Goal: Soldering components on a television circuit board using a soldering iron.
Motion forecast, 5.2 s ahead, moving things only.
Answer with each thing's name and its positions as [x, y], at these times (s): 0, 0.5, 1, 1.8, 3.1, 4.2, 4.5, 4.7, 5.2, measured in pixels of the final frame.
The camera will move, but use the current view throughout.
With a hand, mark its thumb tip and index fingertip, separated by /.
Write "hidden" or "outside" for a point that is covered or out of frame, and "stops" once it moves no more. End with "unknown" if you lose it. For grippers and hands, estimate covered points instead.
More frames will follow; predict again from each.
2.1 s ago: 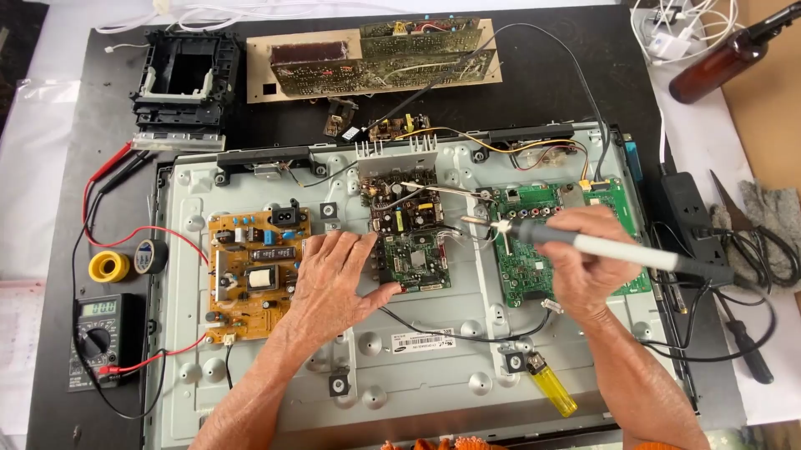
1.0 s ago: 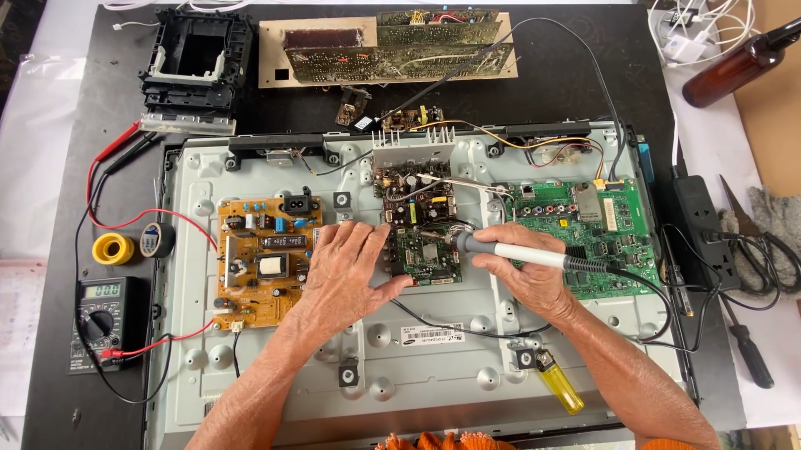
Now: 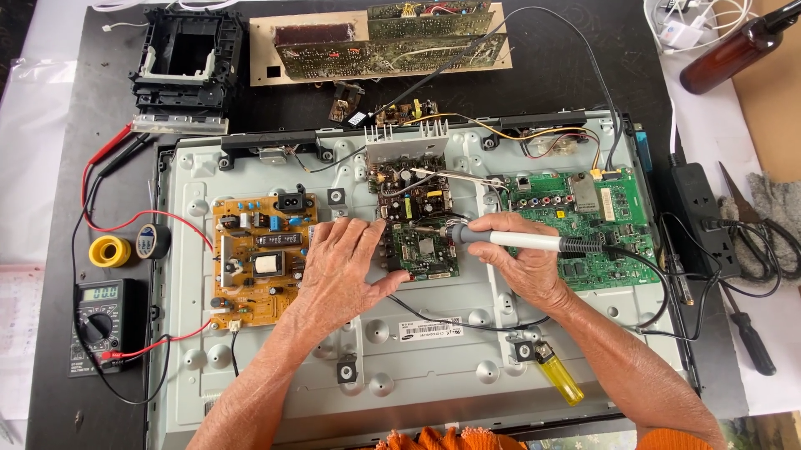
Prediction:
white and grey soldering iron: [511, 239] [528, 235] [532, 241] [537, 247] [520, 266] [529, 274] [511, 294] [505, 293] [506, 286]
right hand: [468, 241]/[474, 222] [481, 241]/[486, 224] [495, 238]/[494, 233] [494, 244]/[496, 240] [473, 262]/[479, 252] [480, 270]/[483, 260] [466, 286]/[469, 273] [464, 285]/[465, 272] [461, 282]/[465, 268]

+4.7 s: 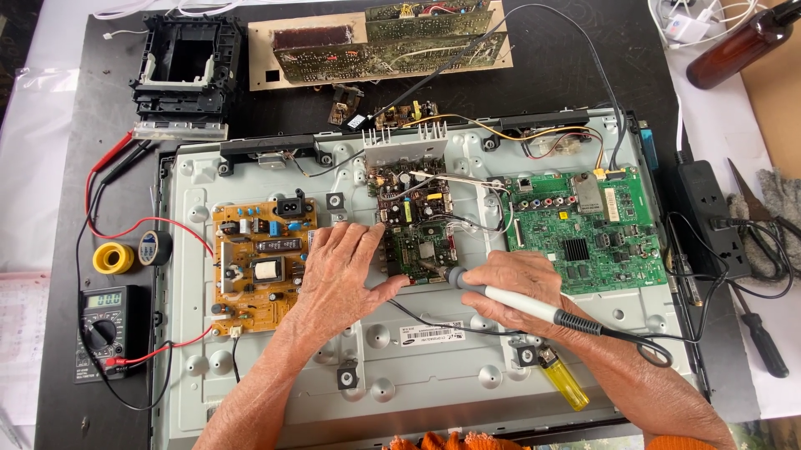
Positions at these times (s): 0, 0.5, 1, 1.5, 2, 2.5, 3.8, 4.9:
white and grey soldering iron: [506, 297] [506, 291] [509, 277] [506, 277] stops
right hand: [464, 289]/[464, 276] [460, 286]/[464, 273] [465, 274]/[469, 260] [461, 274]/[465, 260] [459, 279]/[463, 264] [456, 281]/[459, 266] [453, 276]/[457, 261] [460, 279]/[464, 266]

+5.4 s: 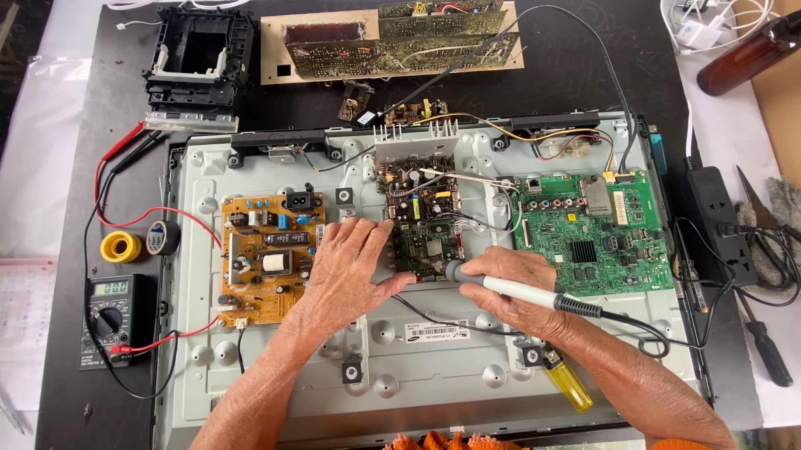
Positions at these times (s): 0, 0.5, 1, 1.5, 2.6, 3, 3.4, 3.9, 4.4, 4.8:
white and grey soldering iron: [503, 286] [504, 281] [509, 281] [507, 285] [552, 248] [550, 250] [552, 252] [545, 260] stops
right hand: [459, 282]/[464, 269] [461, 272]/[466, 259] [466, 273]/[471, 260] [466, 278]/[469, 266] [512, 242]/[509, 250] [510, 242]/[510, 252] [513, 245]/[513, 253] [506, 252]/[507, 260] stops

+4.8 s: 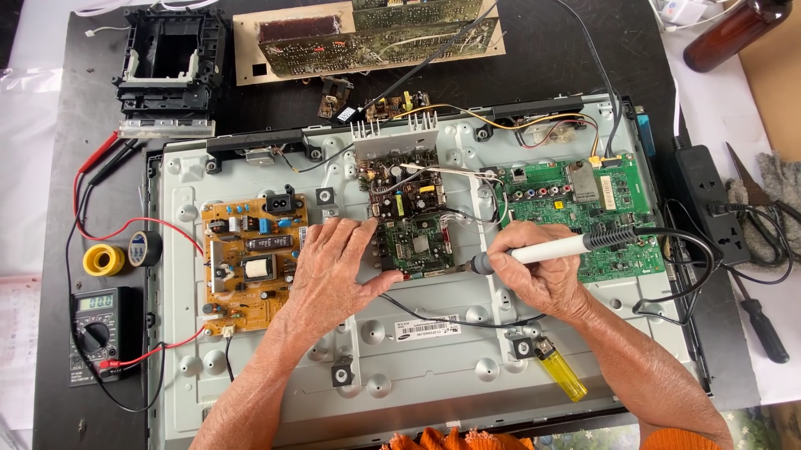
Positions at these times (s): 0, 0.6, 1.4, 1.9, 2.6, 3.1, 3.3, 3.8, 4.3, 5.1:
white and grey soldering iron: [529, 254] [530, 254] [527, 267] [523, 268] [522, 266] [521, 266] [522, 265] [522, 263] [543, 255] [537, 253]
right hand: [490, 247]/[492, 255] [491, 247]/[492, 255] [486, 261]/[488, 266] [481, 262]/[485, 266] [479, 262]/[482, 265] [479, 262]/[481, 263] [479, 261]/[481, 263] [480, 259]/[479, 260] [498, 248]/[498, 255] [496, 245]/[497, 253]

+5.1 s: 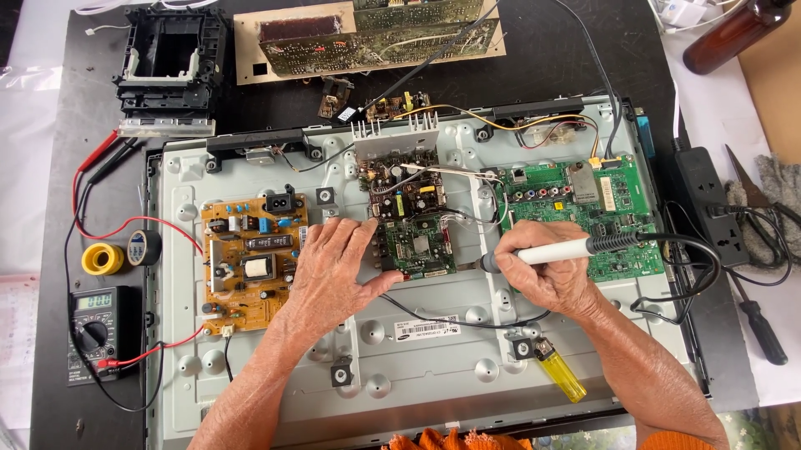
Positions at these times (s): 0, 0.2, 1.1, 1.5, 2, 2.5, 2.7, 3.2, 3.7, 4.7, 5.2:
white and grey soldering iron: [537, 255] [534, 259] [533, 259] [535, 255] [548, 255] [517, 273] [514, 276] [508, 293] [507, 289] [507, 284] [508, 282]
right hand: [496, 247]/[497, 255] [493, 252]/[497, 261] [493, 251]/[497, 260] [493, 248]/[495, 255] [505, 248]/[505, 255] [474, 272]/[475, 267] [471, 277]/[472, 269] [467, 288]/[467, 282] [464, 286]/[466, 279] stops

